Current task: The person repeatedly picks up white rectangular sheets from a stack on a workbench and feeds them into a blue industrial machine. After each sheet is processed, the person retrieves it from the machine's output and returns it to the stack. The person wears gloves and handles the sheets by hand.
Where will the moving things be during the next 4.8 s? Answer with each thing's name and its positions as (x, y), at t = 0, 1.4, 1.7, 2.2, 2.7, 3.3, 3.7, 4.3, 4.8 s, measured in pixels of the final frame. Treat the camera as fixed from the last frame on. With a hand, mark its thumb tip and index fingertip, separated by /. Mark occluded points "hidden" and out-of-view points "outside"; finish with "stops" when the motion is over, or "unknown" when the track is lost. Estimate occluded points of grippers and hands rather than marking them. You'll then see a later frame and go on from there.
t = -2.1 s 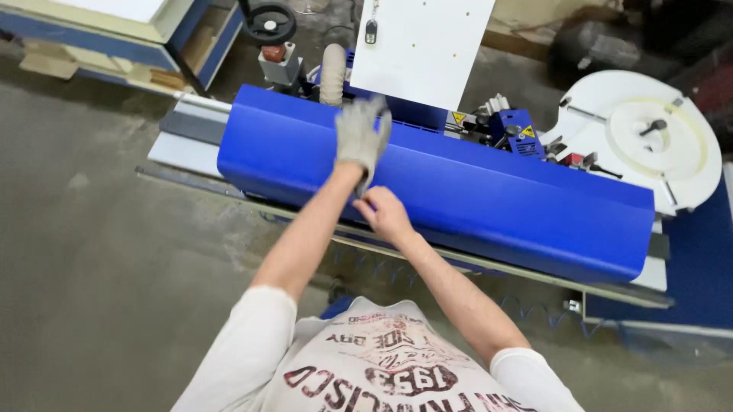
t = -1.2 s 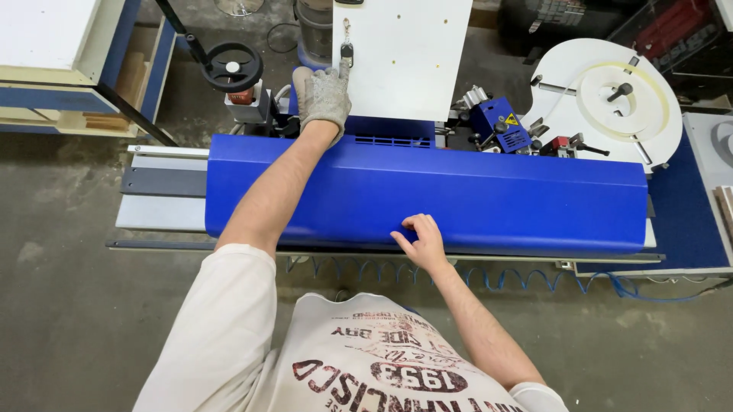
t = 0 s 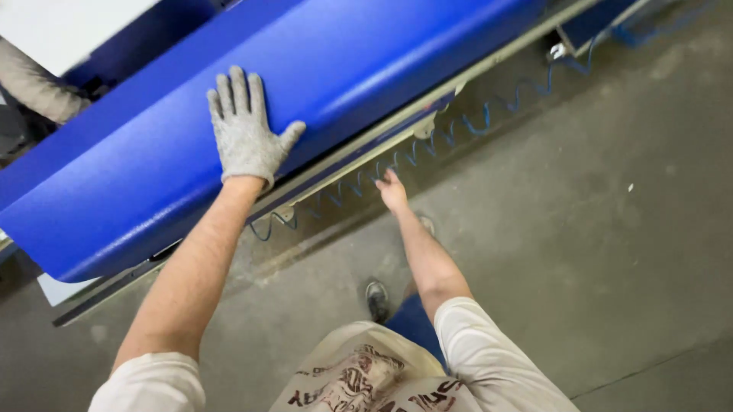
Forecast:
left hand: (302, 125)/(253, 75) (318, 134)/(268, 85) (313, 137)/(264, 86) (440, 131)/(421, 119) outside outside outside outside outside
right hand: (377, 181)/(387, 169) (367, 139)/(388, 122) (378, 157)/(395, 143) (440, 235)/(456, 206) (683, 96)/(698, 98) outside outside outside outside

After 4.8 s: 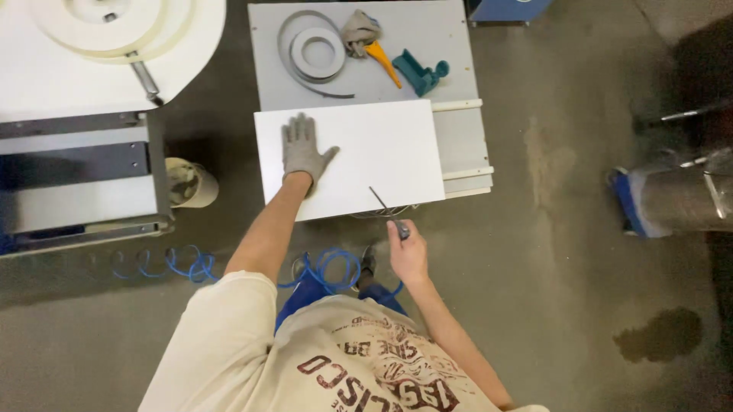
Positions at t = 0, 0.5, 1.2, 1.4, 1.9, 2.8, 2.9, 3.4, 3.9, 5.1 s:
white rectangular panel: (349, 159) (349, 159) (349, 159) (349, 159) (349, 159) (369, 170) (371, 171) (419, 183) (310, 200) (158, 180)
air blow gun with blue coiled hose: (396, 222) (469, 234) (418, 242) (388, 234) (370, 227) hidden hidden hidden hidden hidden
left hand: (339, 150)/(310, 121) (452, 168)/(447, 134) (257, 206)/(254, 208) (271, 215)/(272, 213) (282, 219)/(270, 213) (307, 233)/(292, 225) (313, 235)/(301, 226) (248, 230)/(288, 216) (202, 243)/(202, 235) (122, 220)/(99, 208)
right hand: (390, 225)/(395, 226) (465, 234)/(463, 240) (413, 242)/(410, 249) (384, 231)/(385, 241) (367, 229)/(368, 233) (442, 153)/(447, 159) (446, 150)/(452, 158) (537, 116)/(539, 102) (415, 150)/(403, 138) (263, 167)/(270, 163)

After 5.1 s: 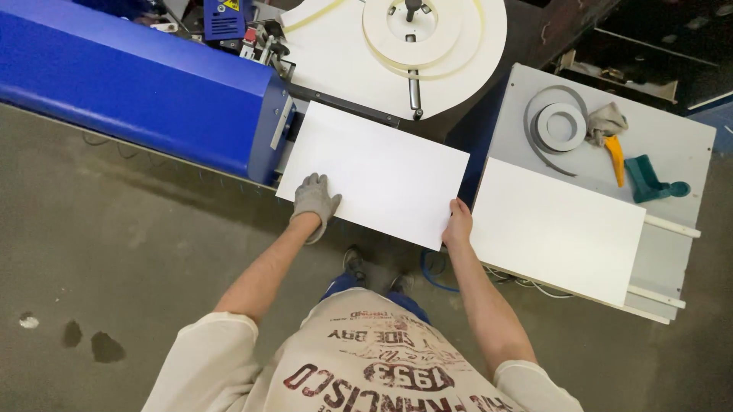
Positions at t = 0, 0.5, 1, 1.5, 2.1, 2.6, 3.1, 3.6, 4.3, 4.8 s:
white rectangular panel: (373, 174) (362, 168) (355, 161) (366, 162) (361, 159) (355, 160) (364, 161) (357, 164) (360, 167) (405, 206)
air blow gun with blue coiled hose: hidden hidden hidden (458, 307) (382, 209) (423, 274) (508, 310) (494, 283) hidden hidden
left hand: (340, 195)/(324, 177) (334, 215)/(319, 175) (332, 207)/(318, 170) (343, 192)/(322, 158) (373, 151)/(363, 118) (415, 223)/(429, 187) (349, 190)/(332, 159) (306, 177)/(278, 169) (291, 180)/(260, 188) (294, 240)/(287, 229)
right hand: (453, 198)/(456, 195) (427, 241)/(423, 242) (486, 280)/(489, 281) (449, 303)/(458, 300) (371, 209)/(380, 216) (414, 264)/(421, 271) (506, 305)/(501, 309) (475, 282)/(485, 283) (430, 187)/(440, 195) (486, 243)/(471, 257)

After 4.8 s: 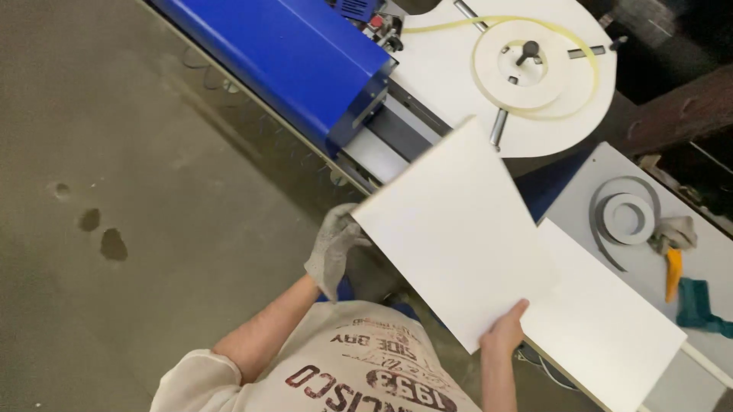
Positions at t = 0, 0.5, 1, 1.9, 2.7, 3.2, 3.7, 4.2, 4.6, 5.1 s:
white rectangular panel: (456, 235) (537, 289) (447, 325) (488, 315) (401, 208) (380, 197) (377, 191) (377, 185) stops
long metal support rail: (246, 92) (225, 73) (231, 73) (179, 82) (191, 96) stops
left hand: (355, 220)/(350, 208) (263, 125)/(254, 107) (246, 78)/(242, 76) (245, 115)/(260, 126) (338, 241)/(333, 249) (336, 243)/(329, 254) (329, 241)/(327, 253) (327, 243)/(327, 248) (329, 249)/(328, 249) (326, 244)/(324, 243)
right hand: (526, 300)/(503, 308) (434, 271)/(429, 272) (378, 257)/(373, 262) (393, 256)/(388, 260) (477, 158)/(491, 161) (417, 146)/(437, 142) (434, 199)/(442, 203) (406, 227)/(402, 233) (407, 225)/(403, 230) (403, 221)/(400, 225)

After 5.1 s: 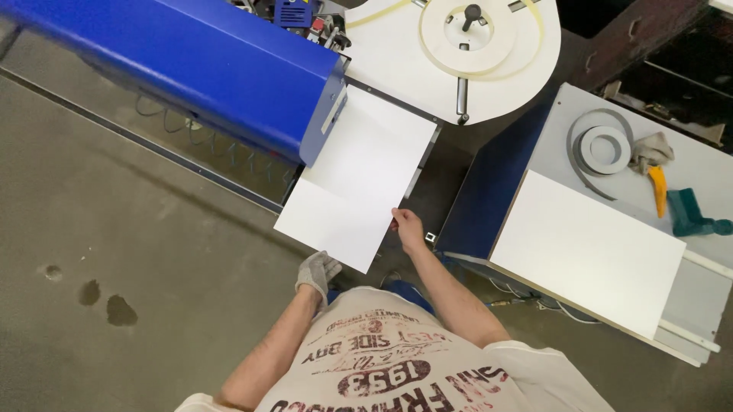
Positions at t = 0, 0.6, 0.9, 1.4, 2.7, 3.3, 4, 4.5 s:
white rectangular panel: (356, 177) (332, 172) (327, 169) (325, 149) (287, 131) (274, 127) (259, 119) (247, 108)
left hand: (325, 252)/(324, 252) (308, 244)/(309, 244) (301, 240)/(303, 244) (290, 244)/(296, 246) (256, 208)/(268, 216) (243, 203)/(251, 212) (228, 194)/(237, 201) (218, 188)/(227, 193)
right hand: (394, 209)/(392, 214) (378, 201)/(377, 206) (369, 195)/(374, 201) (385, 137)/(396, 148) (391, 144)/(406, 150) stops

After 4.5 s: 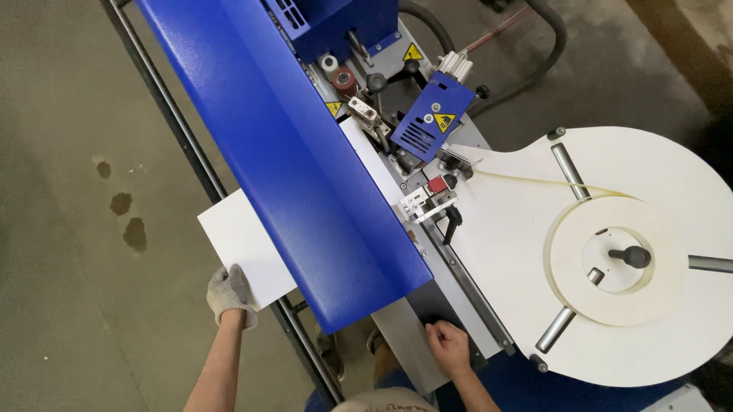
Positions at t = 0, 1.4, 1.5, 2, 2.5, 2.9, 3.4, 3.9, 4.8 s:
white rectangular panel: (304, 212) (266, 195) (260, 191) (228, 194) (217, 246) (217, 246) hidden hidden hidden
left hand: (233, 270)/(237, 282) (221, 226)/(214, 226) (221, 230)/(217, 229) (240, 266)/(232, 252) (244, 292)/(234, 275) outside outside outside outside
right hand: (429, 326)/(437, 342) (429, 321)/(432, 332) (430, 319)/(432, 329) outside outside outside outside outside outside

